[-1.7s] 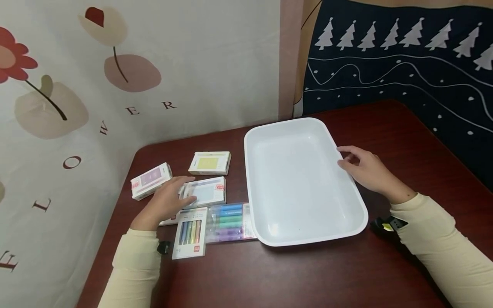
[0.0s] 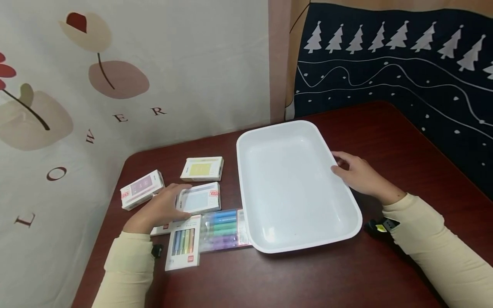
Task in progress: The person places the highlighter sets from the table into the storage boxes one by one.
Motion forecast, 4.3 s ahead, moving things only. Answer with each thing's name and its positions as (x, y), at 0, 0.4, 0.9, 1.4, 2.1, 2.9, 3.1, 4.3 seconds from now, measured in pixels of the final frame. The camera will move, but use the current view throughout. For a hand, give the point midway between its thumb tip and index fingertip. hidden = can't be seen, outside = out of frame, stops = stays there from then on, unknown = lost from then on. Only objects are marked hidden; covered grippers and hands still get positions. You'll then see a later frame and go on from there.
white box with pale blue panel: (198, 198) (198, 198) (198, 198) (199, 196) (204, 188) (213, 180) (218, 177) (252, 167)
left hand: (183, 202) (183, 201) (182, 200) (183, 199) (187, 191) (197, 182) (202, 179) (235, 170)

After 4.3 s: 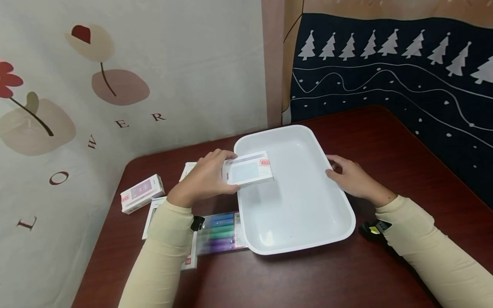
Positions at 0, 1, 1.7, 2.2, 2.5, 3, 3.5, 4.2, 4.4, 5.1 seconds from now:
white box with pale blue panel: (248, 169) (265, 165) (270, 164) stops
left hand: (231, 173) (249, 166) (255, 163) (256, 161) (256, 161) (257, 163) (258, 159) (242, 160) (236, 162) (220, 173)

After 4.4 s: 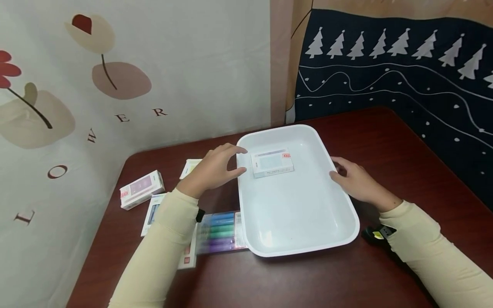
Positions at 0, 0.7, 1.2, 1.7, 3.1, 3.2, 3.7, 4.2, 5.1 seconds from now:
left hand: (239, 161) (223, 172) (213, 189) (207, 207) (215, 233) (215, 233) (213, 234) (214, 233) (208, 228)

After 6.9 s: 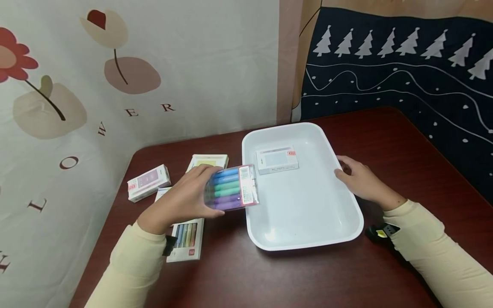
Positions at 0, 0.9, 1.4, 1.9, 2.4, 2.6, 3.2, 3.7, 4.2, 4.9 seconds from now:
clear pack of colored highlighters: (230, 188) (272, 174) (281, 176) (284, 180) (283, 183) (283, 184) (282, 187) stops
left hand: (217, 192) (256, 177) (266, 178) (269, 180) (269, 185) (268, 185) (268, 188) (269, 190) (270, 190) (267, 184)

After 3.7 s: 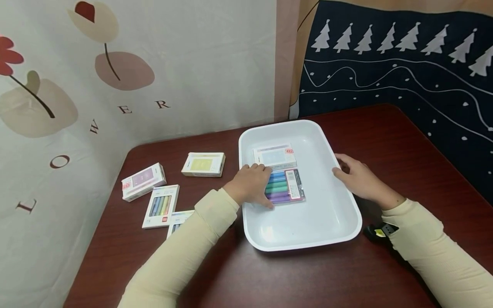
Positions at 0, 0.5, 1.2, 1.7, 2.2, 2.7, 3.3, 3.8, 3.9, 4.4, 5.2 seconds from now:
left hand: (266, 189) (267, 189) (264, 183) (245, 172) (213, 173) (182, 183) (159, 193) (156, 199) stops

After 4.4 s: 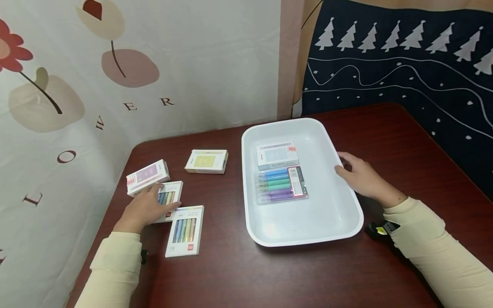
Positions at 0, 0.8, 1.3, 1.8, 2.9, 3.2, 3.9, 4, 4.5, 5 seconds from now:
white window box of pastel highlighters: (165, 200) (166, 201) (166, 198) (173, 195) (187, 191) (192, 189) (210, 186) (212, 185) (226, 184) (239, 185)
left hand: (162, 196) (161, 194) (161, 192) (168, 189) (183, 187) (188, 185) (206, 183) (208, 182) (222, 181) (235, 183)

